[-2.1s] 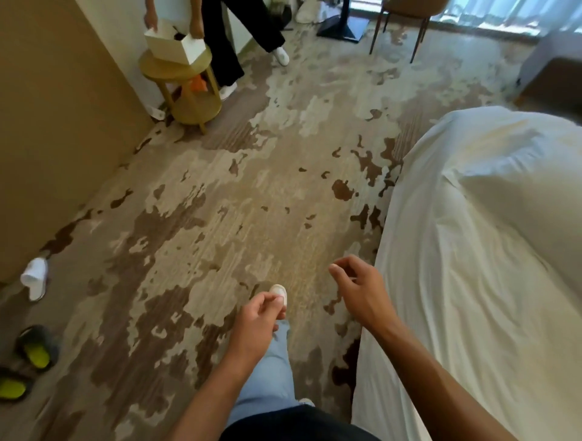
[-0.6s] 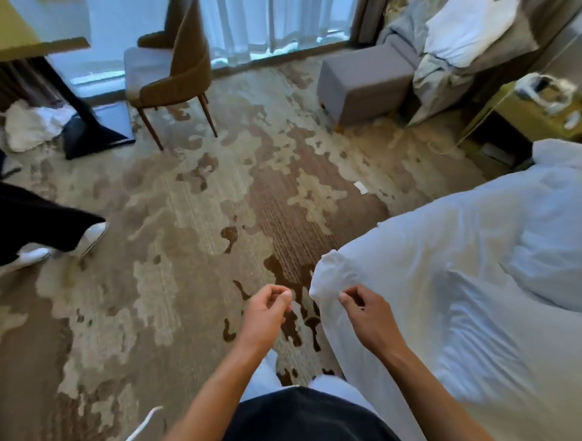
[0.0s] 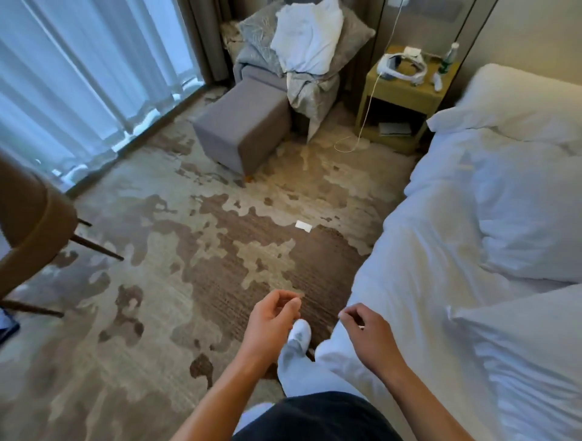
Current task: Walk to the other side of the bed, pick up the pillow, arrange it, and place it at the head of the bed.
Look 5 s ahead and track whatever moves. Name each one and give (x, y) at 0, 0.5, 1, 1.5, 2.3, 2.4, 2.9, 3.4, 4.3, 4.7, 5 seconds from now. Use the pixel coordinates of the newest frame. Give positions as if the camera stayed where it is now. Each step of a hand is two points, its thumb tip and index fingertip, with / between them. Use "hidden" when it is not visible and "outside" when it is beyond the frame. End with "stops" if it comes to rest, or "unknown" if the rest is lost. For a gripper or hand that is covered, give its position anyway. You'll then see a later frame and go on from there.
large white pillow: (532, 209) (532, 209) (532, 209) (532, 209) outside (578, 217) (577, 215) outside outside outside (542, 61)
left hand: (295, 300)/(301, 300) (306, 177)/(311, 176) (417, 116)/(418, 120) (494, 103)/(491, 107) (558, 153)/(540, 156) (554, 160)/(533, 162) (553, 163)/(547, 163) outside outside outside outside/(581, 10)
right hand: (340, 314)/(338, 321) (348, 165)/(345, 169) (431, 164)/(427, 165) (514, 148)/(511, 152) (531, 169)/(556, 186) (529, 170)/(554, 187) (530, 171)/(556, 187) outside outside outside outside

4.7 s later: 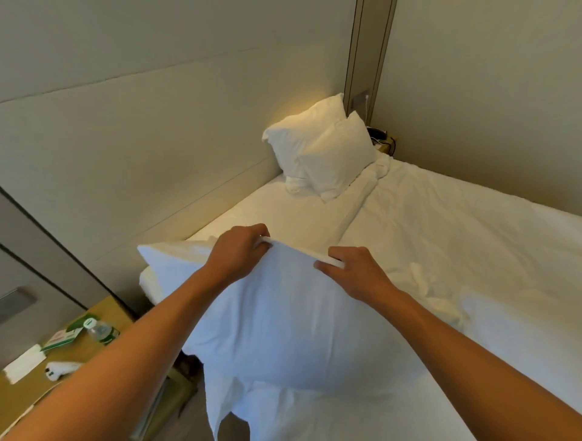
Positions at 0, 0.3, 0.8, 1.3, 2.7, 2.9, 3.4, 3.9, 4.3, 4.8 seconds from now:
large white pillow: (296, 314) (273, 332) (281, 332) (284, 316) (280, 261) (266, 223) (235, 226) (240, 224) (242, 223) (244, 220)
left hand: (267, 242)/(265, 242) (241, 274)/(236, 280) (244, 259)/(248, 261) (248, 242)/(247, 250) (225, 181)/(225, 191) (200, 154)/(201, 165) (176, 196)/(176, 205) (192, 184)/(193, 189) (195, 187)/(195, 194) (196, 192)/(195, 199)
right hand: (318, 262)/(338, 272) (304, 290)/(310, 293) (347, 283)/(349, 298) (347, 264)/(355, 276) (359, 196)/(357, 210) (339, 164)/(336, 177) (287, 191)/(290, 203) (274, 186)/(284, 187) (280, 191)/(284, 198) (284, 200)/(287, 205)

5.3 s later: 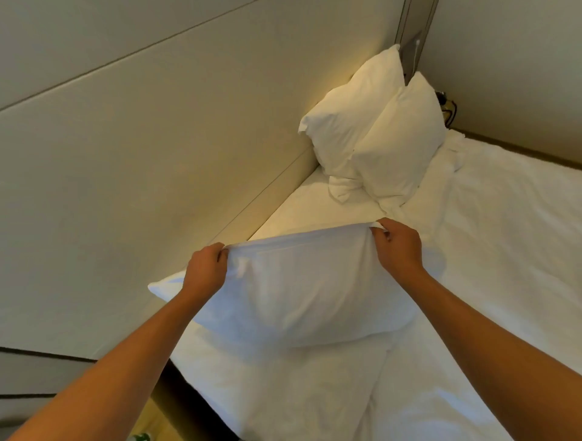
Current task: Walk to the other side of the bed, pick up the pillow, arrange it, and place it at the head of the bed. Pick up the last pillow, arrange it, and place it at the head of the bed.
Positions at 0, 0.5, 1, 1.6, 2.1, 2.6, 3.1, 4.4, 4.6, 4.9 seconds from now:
large white pillow: (305, 284) (275, 249) (279, 247) (287, 254) (252, 225) (263, 223) (267, 221) hidden hidden hidden
left hand: (220, 250)/(222, 267) (171, 206)/(173, 222) (201, 207)/(202, 223) (208, 207)/(210, 220) (177, 190)/(181, 194) (227, 234)/(227, 214) (223, 239)/(221, 218) outside outside outside
right hand: (378, 226)/(378, 241) (328, 158)/(327, 168) (344, 164)/(346, 177) (327, 159)/(328, 167) (260, 136)/(264, 127) (265, 225)/(278, 207) (261, 234)/(273, 214) outside outside outside

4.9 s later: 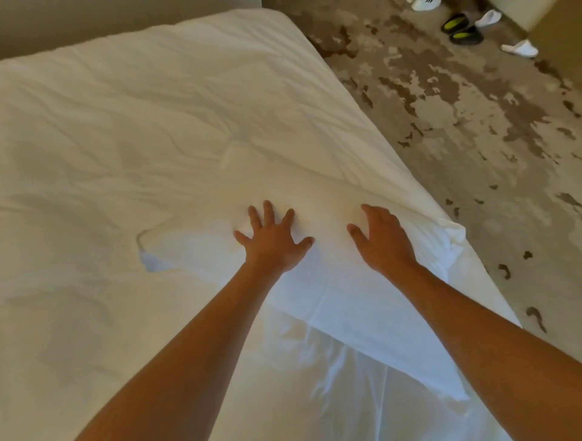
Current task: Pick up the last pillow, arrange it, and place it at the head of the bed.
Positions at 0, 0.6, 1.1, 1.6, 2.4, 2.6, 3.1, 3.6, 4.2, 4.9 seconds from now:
white pillow with tag: (323, 259) (313, 270) (317, 295) (292, 372) outside outside outside outside outside outside
left hand: (311, 238)/(291, 209) (286, 279)/(271, 250) (313, 276)/(308, 224) (239, 374)/(227, 330) unknown
right hand: (352, 226)/(366, 207) (332, 218)/(351, 207) (303, 325)/(334, 282) (316, 391)/(349, 343) unknown

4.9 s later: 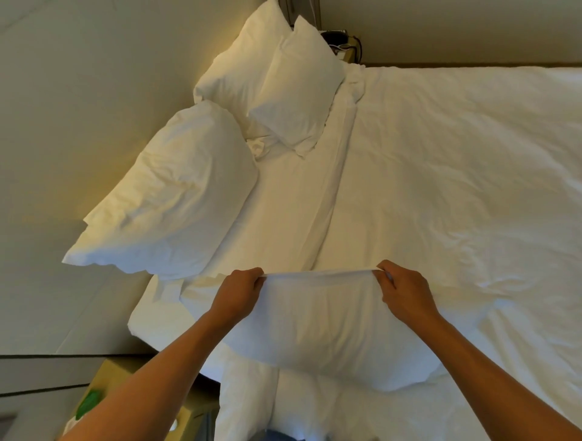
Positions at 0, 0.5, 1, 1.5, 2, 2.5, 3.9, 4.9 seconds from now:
white pillow with tag: (327, 323) (277, 266) (219, 239) (200, 215) (210, 206) (208, 210) (207, 191) (199, 194)
left hand: (259, 275)/(258, 289) (208, 259)/(208, 274) (151, 240)/(159, 251) (155, 227)/(152, 238) (164, 209)/(162, 221) (168, 212)/(169, 222) (187, 235)/(183, 211) (181, 247)/(171, 221)
right hand: (378, 269)/(383, 284) (324, 199)/(323, 204) (244, 152)/(249, 156) (222, 145)/(228, 150) (226, 136)/(231, 140) (222, 151)/(228, 157) (204, 205)/(235, 192) (208, 227)/(221, 213)

